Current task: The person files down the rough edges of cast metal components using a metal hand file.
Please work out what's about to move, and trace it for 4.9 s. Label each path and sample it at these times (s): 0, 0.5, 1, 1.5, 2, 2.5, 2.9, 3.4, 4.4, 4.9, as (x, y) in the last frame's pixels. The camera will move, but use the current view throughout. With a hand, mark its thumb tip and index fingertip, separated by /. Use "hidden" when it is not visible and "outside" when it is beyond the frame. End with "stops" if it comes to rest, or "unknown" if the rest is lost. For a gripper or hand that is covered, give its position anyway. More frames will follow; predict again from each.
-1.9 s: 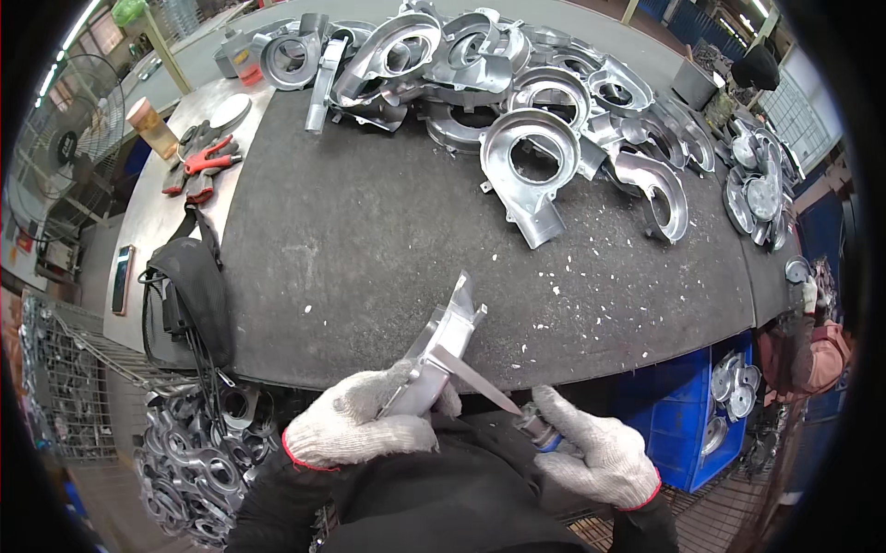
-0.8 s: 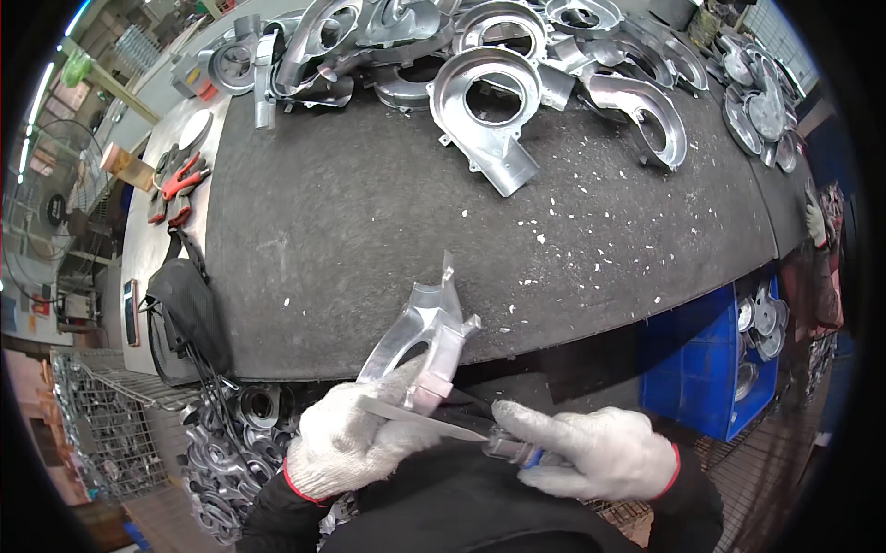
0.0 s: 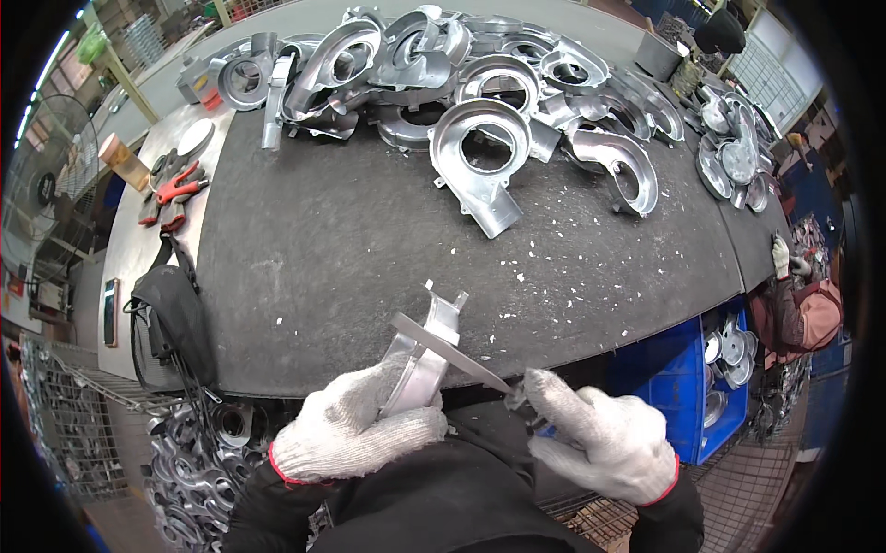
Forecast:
cast metal blower housing: (426, 355) (434, 352) (430, 293) (452, 332) (454, 387) (447, 403) (433, 381) (425, 349) (390, 309) (405, 340)
metal file with blue handle: (496, 383) (494, 408) (539, 347) (520, 378) (528, 448) (515, 485) (557, 457) (494, 442) (465, 391) (498, 387)
left hand: (431, 426)/(431, 406) (447, 417)/(444, 398) (428, 406)/(446, 322) (450, 429)/(444, 393) (431, 474)/(479, 410) (419, 473)/(479, 449) (428, 504)/(468, 397) (451, 458)/(446, 371) (464, 400)/(434, 342) (405, 411)/(405, 384)
right hand: (542, 457)/(533, 385) (542, 469)/(524, 398) (557, 428)/(579, 340) (558, 448)/(555, 371) (576, 463)/(538, 422) (565, 485)/(538, 461) (580, 482)/(547, 439) (537, 492)/(531, 416) (509, 452)/(509, 371) (521, 454)/(532, 371)

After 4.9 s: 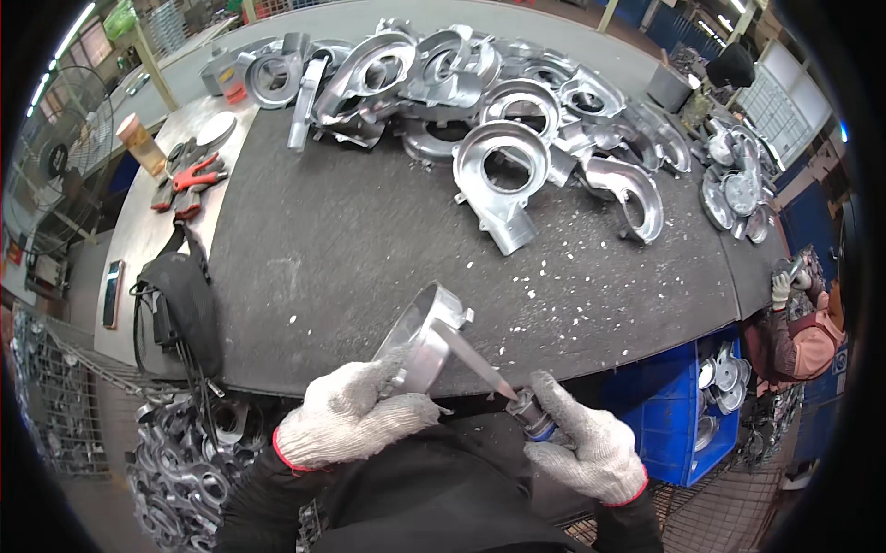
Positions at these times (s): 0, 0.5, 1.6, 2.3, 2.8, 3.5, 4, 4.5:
cast metal blower housing: (422, 343) (416, 355) (427, 363) (417, 364) (416, 367) (417, 373) (421, 377) (409, 414)
metal file with blue handle: (507, 391) (478, 403) (485, 371) (482, 404) (512, 356) (479, 406) (490, 419) (494, 487)
left hand: (420, 410)/(419, 385) (401, 422)/(402, 410) (437, 412)/(434, 378) (429, 412)/(426, 393) (430, 409)/(429, 371) (427, 435)/(422, 402) (424, 447)/(422, 415) (403, 482)/(444, 455)
right hand: (526, 455)/(539, 377) (514, 457)/(503, 388) (529, 428)/(524, 364) (530, 439)/(511, 387) (541, 424)/(543, 354) (521, 440)/(507, 380) (538, 448)/(515, 404) (552, 471)/(516, 457)

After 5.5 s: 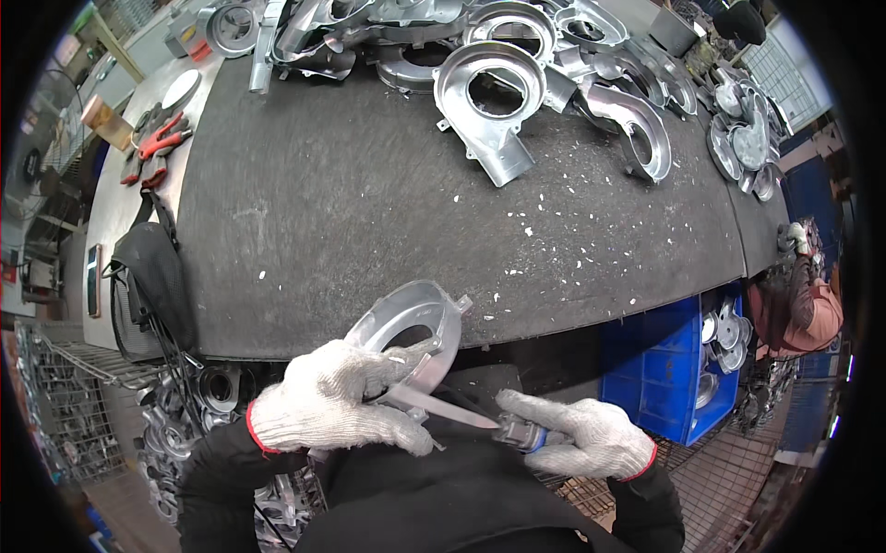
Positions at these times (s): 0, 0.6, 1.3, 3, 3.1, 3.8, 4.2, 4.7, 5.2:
cast metal blower housing: (406, 346) (389, 345) (405, 328) (378, 349) (375, 345) (373, 346) (377, 351) (383, 352) (383, 362)
metal file with blue handle: (485, 423) (477, 421) (460, 376) (409, 413) (415, 412) (426, 369) (436, 402) (429, 413) (430, 455)
left hand: (429, 453)/(423, 364) (433, 431)/(420, 378) (426, 375)/(412, 288) (363, 373)/(395, 330) (366, 366)/(395, 328) (380, 395)/(393, 345) (385, 437)/(395, 348) (384, 402)/(392, 339) (384, 457)/(414, 373)
right hand: (530, 459)/(508, 392) (519, 466)/(502, 391) (482, 432)/(493, 356) (478, 465)/(454, 390) (477, 465)/(452, 388) (471, 434)/(462, 359) (499, 442)/(467, 361) (487, 456)/(475, 399) (498, 482)/(439, 439)

